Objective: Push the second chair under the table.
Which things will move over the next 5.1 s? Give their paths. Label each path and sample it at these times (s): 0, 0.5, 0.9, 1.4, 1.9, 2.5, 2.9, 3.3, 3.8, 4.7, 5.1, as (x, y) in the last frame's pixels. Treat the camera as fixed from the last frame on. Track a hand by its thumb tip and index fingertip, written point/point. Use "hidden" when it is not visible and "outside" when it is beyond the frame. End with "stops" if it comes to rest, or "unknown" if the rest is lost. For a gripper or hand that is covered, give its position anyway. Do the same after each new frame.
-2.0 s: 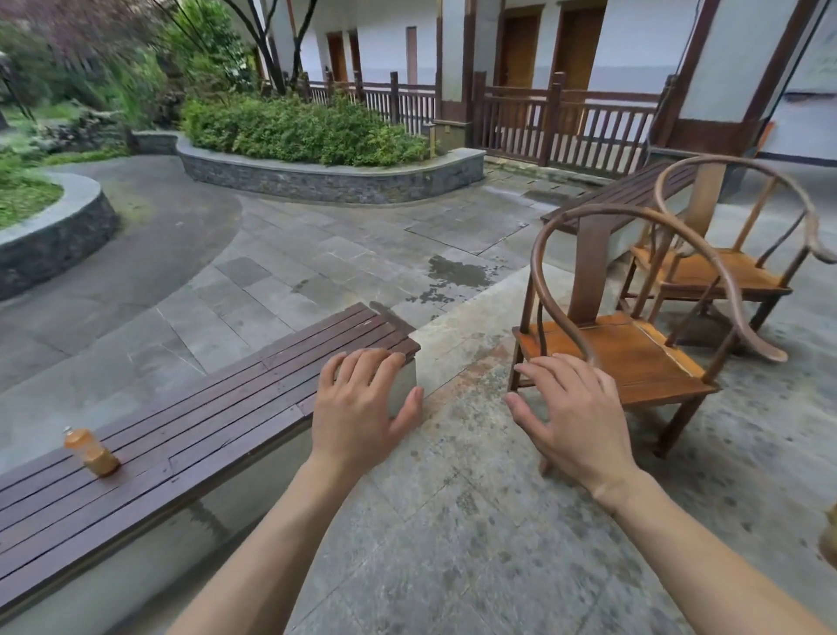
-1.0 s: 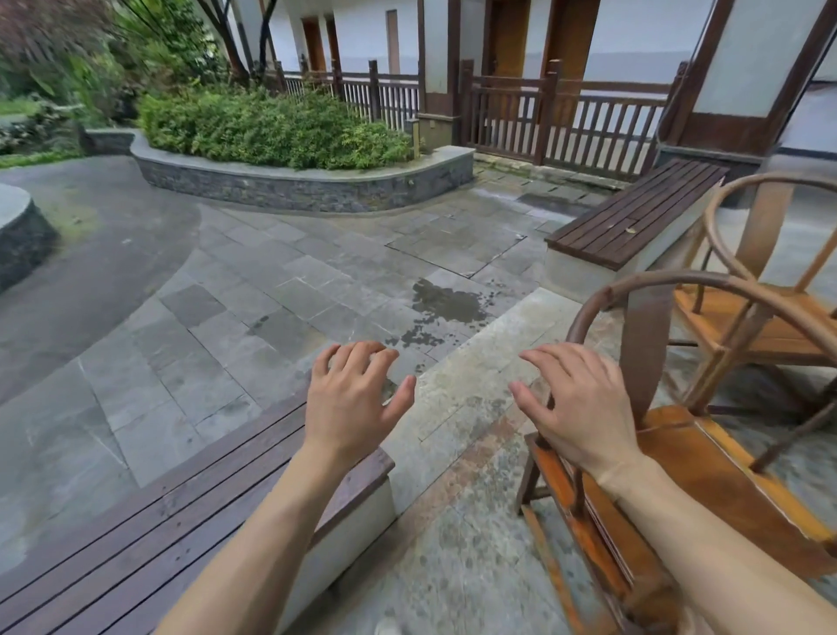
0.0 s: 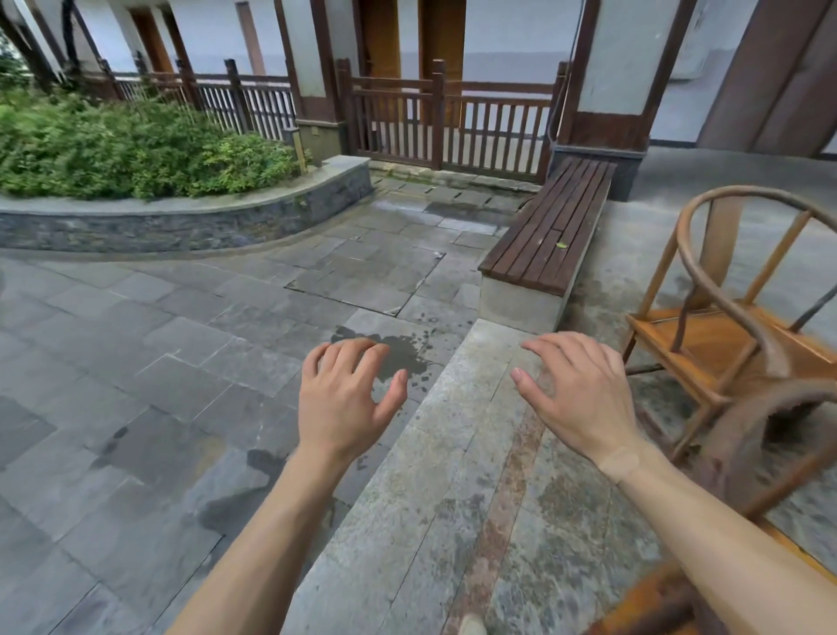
wooden horseshoe-back armchair: (732, 576) (732, 576) (732, 576) (732, 576) (732, 576) (732, 576) (732, 576) (732, 576) (732, 576) outside (754, 630)
left hand: (397, 367)/(379, 351) (447, 247)/(435, 241) (494, 206)/(489, 201) (605, 197)/(610, 192) (713, 226)/(731, 222) (734, 260)/(764, 263) (724, 270)/(754, 276) (703, 377)/(729, 389) (700, 526)/(728, 539) (710, 546)/(752, 569) (719, 546)/(760, 564)
right hand: (520, 370)/(529, 349) (524, 254)/(529, 249) (554, 220)/(565, 219) (651, 222)/(671, 228) (746, 255)/(770, 269) (712, 281)/(730, 304) (690, 284)/(705, 311) (661, 401)/(670, 425) (639, 572)/(653, 600) (656, 609)/outside (659, 609)/outside

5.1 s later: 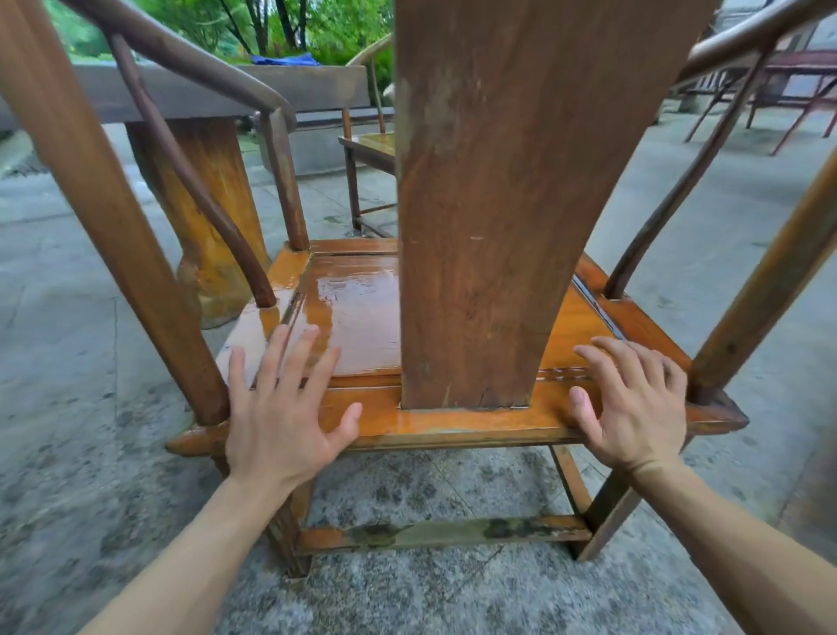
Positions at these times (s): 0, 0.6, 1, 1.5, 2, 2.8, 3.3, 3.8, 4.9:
wooden horseshoe-back armchair: (468, 301) (499, 295) (531, 296) (540, 263) (504, 240) (463, 237) (439, 229) stops
left hand: (354, 402)/(332, 355) (376, 385)/(350, 341) (388, 375)/(348, 331) (418, 355)/(373, 319) (423, 332)/(368, 301) (400, 311)/(357, 285) (444, 308)/(395, 271) outside unknown
right hand: (579, 377)/(588, 351) (585, 369)/(593, 341) (589, 360)/(594, 331) (585, 319)/(586, 295) (549, 283)/(544, 262) (517, 261)/(510, 239) (589, 257)/(581, 227) outside unknown

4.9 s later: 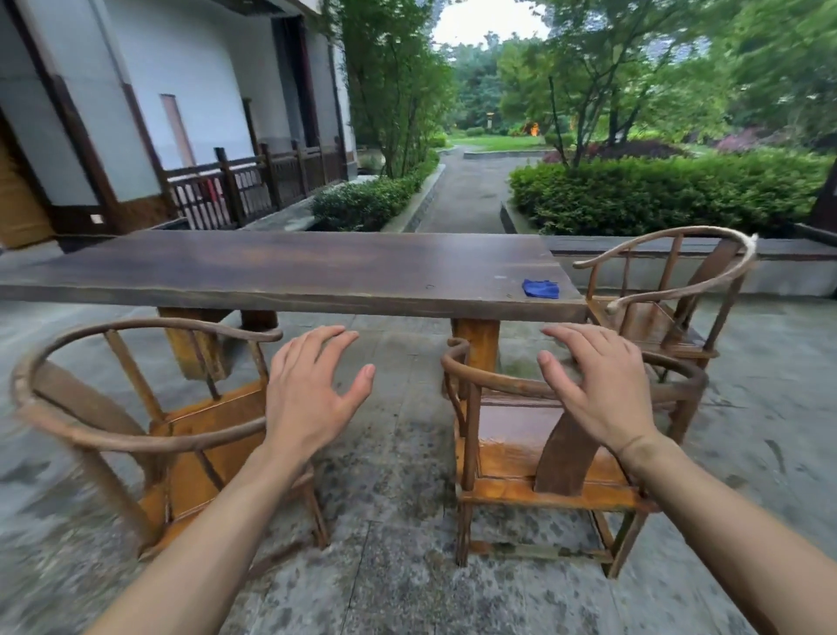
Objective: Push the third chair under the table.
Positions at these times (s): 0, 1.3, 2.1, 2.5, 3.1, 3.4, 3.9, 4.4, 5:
left hand: (365, 363)/(352, 337) outside outside outside outside (50, 268)/(59, 261) (46, 276)/(65, 270) outside/(14, 291) (34, 389)/(54, 389)
right hand: (545, 353)/(543, 332) outside outside outside (31, 281)/(49, 277) (80, 261)/(99, 257) (48, 279)/(67, 280) outside (9, 414)/(19, 424)

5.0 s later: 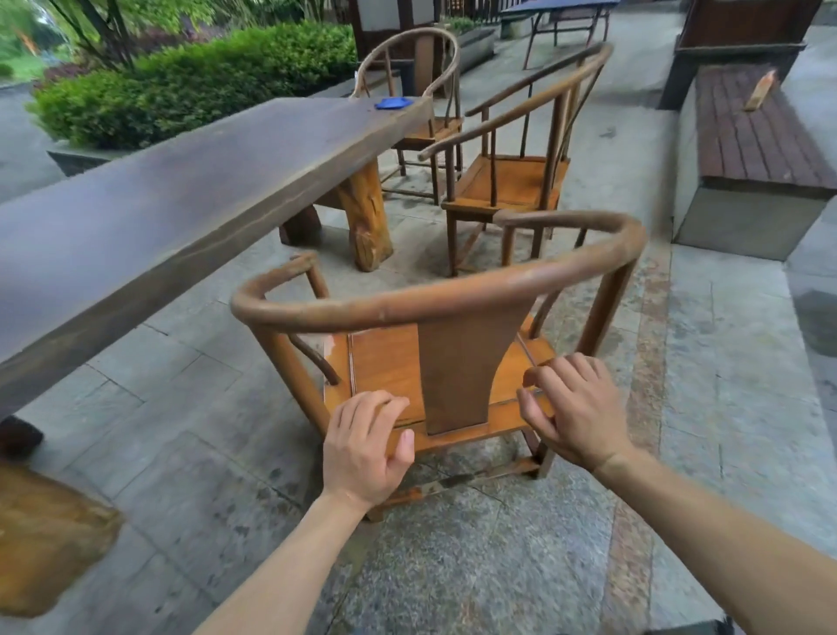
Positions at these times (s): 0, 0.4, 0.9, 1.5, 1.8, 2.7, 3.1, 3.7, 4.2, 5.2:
wooden horseshoe-back armchair: (447, 367) (447, 367) (446, 375) (452, 369) (450, 371) (456, 331) (453, 319) (447, 304) (447, 304) (435, 285)
left hand: (402, 422)/(400, 403) (400, 447)/(394, 429) (402, 447)/(390, 423) (413, 450)/(400, 411) (415, 448)/(398, 407) (441, 397)/(415, 367) (448, 381)/(420, 353) (452, 361)/(422, 339) (451, 359)/(422, 336) (458, 332)/(424, 318)
right hand: (526, 380)/(535, 380) (507, 426)/(511, 406) (486, 420)/(496, 407) (498, 409)/(505, 389) (499, 407)/(504, 385) (504, 349)/(504, 330) (500, 333)/(500, 315) (493, 316)/(491, 299) (491, 313)/(488, 295) (481, 295)/(476, 279)

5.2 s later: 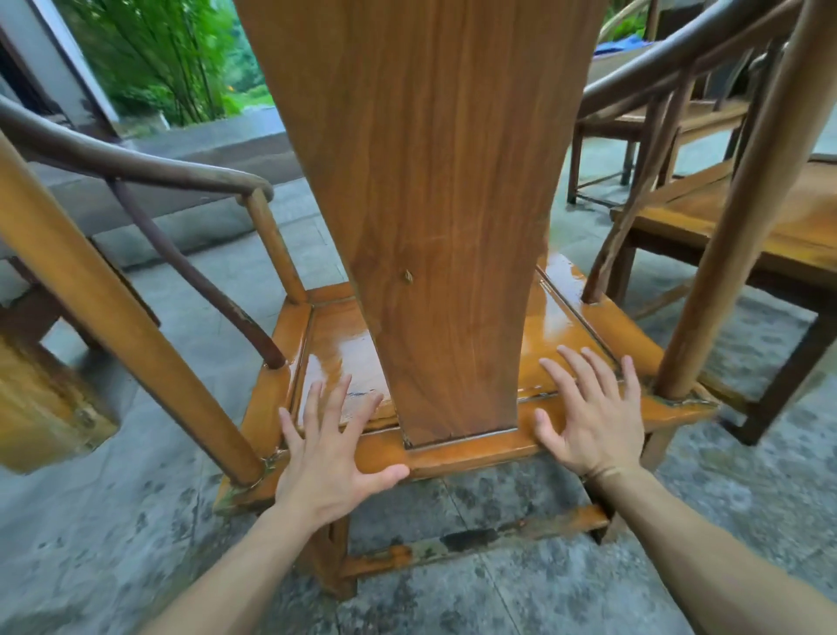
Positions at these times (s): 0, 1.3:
wooden horseshoe-back armchair: (447, 334) (481, 318)
left hand: (407, 465)/(378, 390) (456, 430)/(418, 370)
right hand: (541, 404)/(551, 360) (570, 383)/(577, 340)

